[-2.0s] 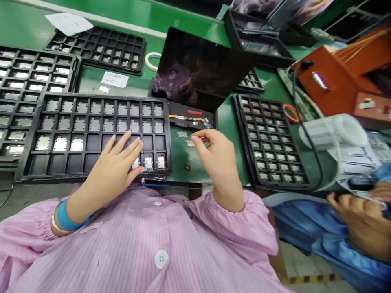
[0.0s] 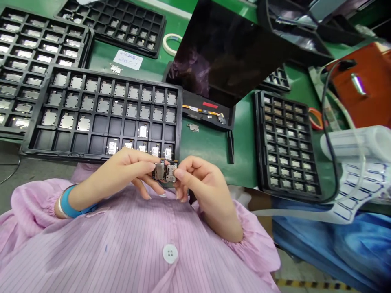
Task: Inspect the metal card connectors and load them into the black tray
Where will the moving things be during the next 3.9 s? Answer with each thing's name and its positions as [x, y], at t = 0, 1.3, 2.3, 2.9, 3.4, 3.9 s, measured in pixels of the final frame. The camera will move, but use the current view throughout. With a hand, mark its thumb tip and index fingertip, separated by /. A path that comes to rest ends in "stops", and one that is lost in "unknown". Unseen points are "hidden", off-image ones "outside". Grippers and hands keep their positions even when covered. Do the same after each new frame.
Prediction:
metal card connector: [159, 171] [159, 173] [98, 141] [97, 146] hidden hidden
metal card connector: [171, 172] [172, 173] [169, 133] stops
metal card connector: [193, 127] [193, 127] hidden [192, 132] [157, 154] [156, 162]
left hand: [159, 165]/[169, 175] [158, 167]/[171, 173] [98, 139]/[98, 137] [102, 144]/[99, 139] [149, 164]/[151, 169] [150, 163]/[146, 177]
right hand: [171, 169]/[179, 176] [176, 170]/[182, 178] [178, 127]/[184, 131] [195, 134]/[194, 132] [164, 155]/[169, 150] [160, 164]/[164, 154]

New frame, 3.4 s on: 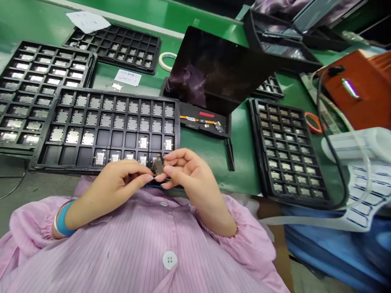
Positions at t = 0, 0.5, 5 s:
black compartment tray: [111, 133] [111, 133] outside
metal card connector: [158, 166] [156, 174] hidden
left hand: [151, 175]/[152, 180] [151, 174]/[148, 189] unknown
right hand: [164, 167]/[169, 161] [161, 176]/[164, 166] outside

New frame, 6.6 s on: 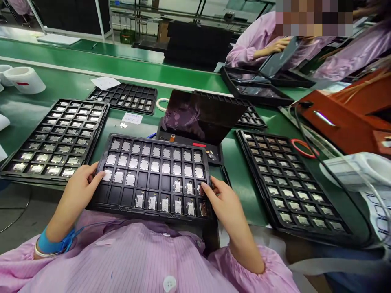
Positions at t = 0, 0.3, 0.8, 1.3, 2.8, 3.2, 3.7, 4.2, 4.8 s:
metal card connector: [130, 178] [130, 178] [130, 179] [130, 179] [136, 180] [143, 188] [164, 201] stops
metal card connector: [199, 173] [199, 173] [199, 173] [198, 174] [176, 200] [175, 201] [173, 206] stops
left hand: [105, 171]/[102, 166] [111, 172]/[102, 158] [137, 180]/[134, 177] [129, 181]/[131, 175] [130, 187]/[134, 176] [142, 182]/[139, 184] [164, 194]/[157, 194] [163, 196]/[159, 196] [161, 197]/[157, 196]
right hand: [203, 184]/[201, 179] [207, 182]/[211, 175] [200, 176]/[199, 172] [200, 176]/[201, 171] [177, 197]/[181, 201] [178, 198]/[181, 204] [176, 203]/[181, 210] stops

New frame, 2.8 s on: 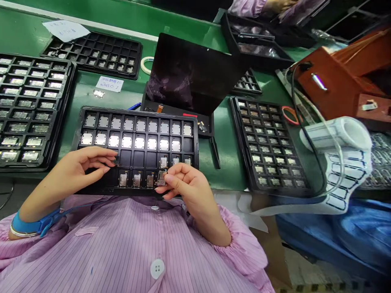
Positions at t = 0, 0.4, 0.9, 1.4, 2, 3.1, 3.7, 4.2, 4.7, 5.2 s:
metal card connector: [116, 159] [122, 168] [146, 181] [148, 183] [146, 183] [130, 173] [139, 159] stops
metal card connector: [162, 177] [160, 178] [159, 183] [159, 184] [157, 183] [155, 173] [151, 161] stops
metal card connector: [176, 146] [176, 146] [176, 146] [176, 146] [176, 146] [176, 146] [176, 146] [175, 144] [177, 162] [156, 165]
left hand: [110, 167]/[115, 155] [122, 161]/[120, 164] [147, 172]/[140, 173] [147, 174]/[143, 174] [144, 176]/[141, 175] [127, 170]/[128, 164] [137, 159]/[140, 154] [106, 159]/[101, 154] [107, 160]/[97, 154] [106, 158]/[103, 141]
right hand: [163, 174]/[167, 177] [164, 175]/[167, 180] [161, 180]/[167, 186] [161, 180]/[168, 186] [161, 178]/[167, 185] [158, 170]/[163, 177] [178, 147]/[179, 147] [176, 146]/[181, 143] [171, 163]/[186, 164] [155, 164]/[161, 167]

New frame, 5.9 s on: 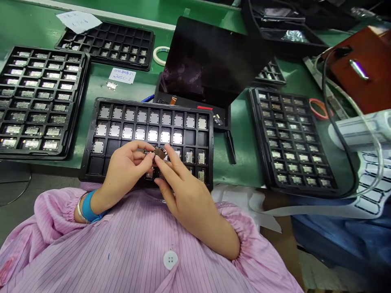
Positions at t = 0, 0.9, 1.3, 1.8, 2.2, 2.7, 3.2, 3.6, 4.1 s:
metal card connector: [148, 154] [157, 177] [156, 176] [154, 175] [132, 164] [122, 168] stops
metal card connector: [159, 153] [168, 179] [169, 179] [165, 178] [161, 170] [137, 150] stops
metal card connector: [98, 147] [98, 147] [98, 147] [98, 147] [98, 147] [98, 147] [99, 145] [96, 146] [139, 161]
metal card connector: [177, 138] [177, 138] [177, 138] [177, 138] [177, 138] [177, 138] [177, 137] [183, 137] [145, 161]
left hand: [157, 154]/[153, 151] [157, 172]/[158, 168] [156, 172]/[162, 160] [153, 169]/[161, 166] [135, 155]/[137, 156] [123, 164]/[122, 164] [108, 145]/[101, 141] [108, 148]/[97, 144] [137, 161]/[141, 161]
right hand: [160, 179]/[150, 159] [170, 174]/[179, 180] [171, 173]/[180, 179] [168, 173]/[176, 180] [165, 166]/[172, 172] [156, 141]/[161, 144] [176, 139]/[183, 137] [181, 140]/[195, 143] [148, 163]/[153, 164]

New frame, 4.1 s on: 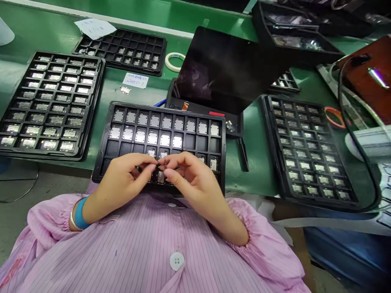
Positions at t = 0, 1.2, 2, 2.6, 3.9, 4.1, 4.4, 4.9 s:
metal card connector: [155, 167] [159, 179] [161, 182] [160, 179] [113, 164] [120, 167] hidden hidden
metal card connector: [162, 167] [168, 176] [169, 180] [172, 178] [201, 144] [201, 143] hidden hidden
left hand: [153, 166]/[155, 166] [161, 174]/[162, 180] [162, 177]/[164, 185] [157, 180]/[163, 157] [113, 161]/[109, 159] [117, 165]/[116, 163] [130, 157]/[128, 155] [161, 141]/[157, 135]
right hand: [165, 169]/[169, 171] [173, 174]/[184, 177] [171, 179]/[178, 184] [174, 176]/[183, 183] [206, 144]/[212, 152] [202, 144]/[211, 150] [183, 144]/[183, 143] [179, 142]/[180, 138]

